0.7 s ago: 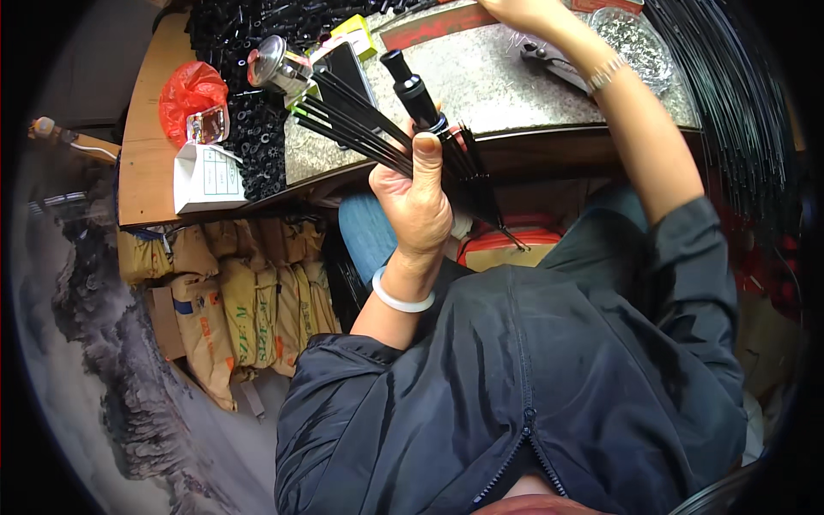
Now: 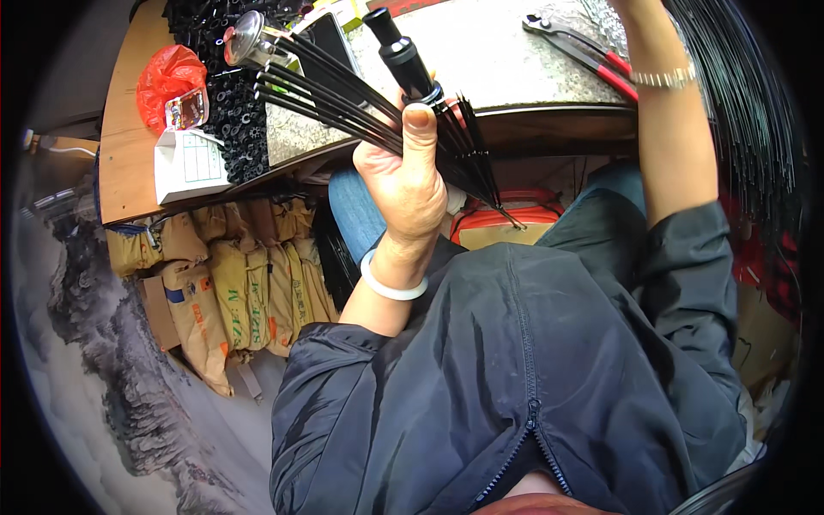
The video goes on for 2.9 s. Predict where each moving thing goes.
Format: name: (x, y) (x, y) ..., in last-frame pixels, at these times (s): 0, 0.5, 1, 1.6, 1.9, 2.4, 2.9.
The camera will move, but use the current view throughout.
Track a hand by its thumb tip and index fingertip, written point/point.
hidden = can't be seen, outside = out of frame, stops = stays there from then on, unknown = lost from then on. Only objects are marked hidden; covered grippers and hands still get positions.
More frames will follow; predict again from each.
black umbrella rib frame: (422, 111) (441, 119) (438, 120) (438, 120) (440, 123) (442, 121) (439, 115)
red-handled screwdriver: hidden (596, 254) (583, 249) (627, 220) (562, 246) (563, 252) (539, 248)
left hand: (422, 105)/(429, 75) (435, 118)/(436, 79) (436, 112)/(445, 83) (433, 112)/(444, 85) (435, 114)/(448, 90) (439, 114)/(446, 84) (437, 106)/(448, 80)
right hand: outside (593, 329)/(651, 324) (557, 316)/(629, 307) (616, 277)/(674, 255) (538, 320)/(599, 313) (541, 329)/(593, 322) (516, 311)/(554, 301)

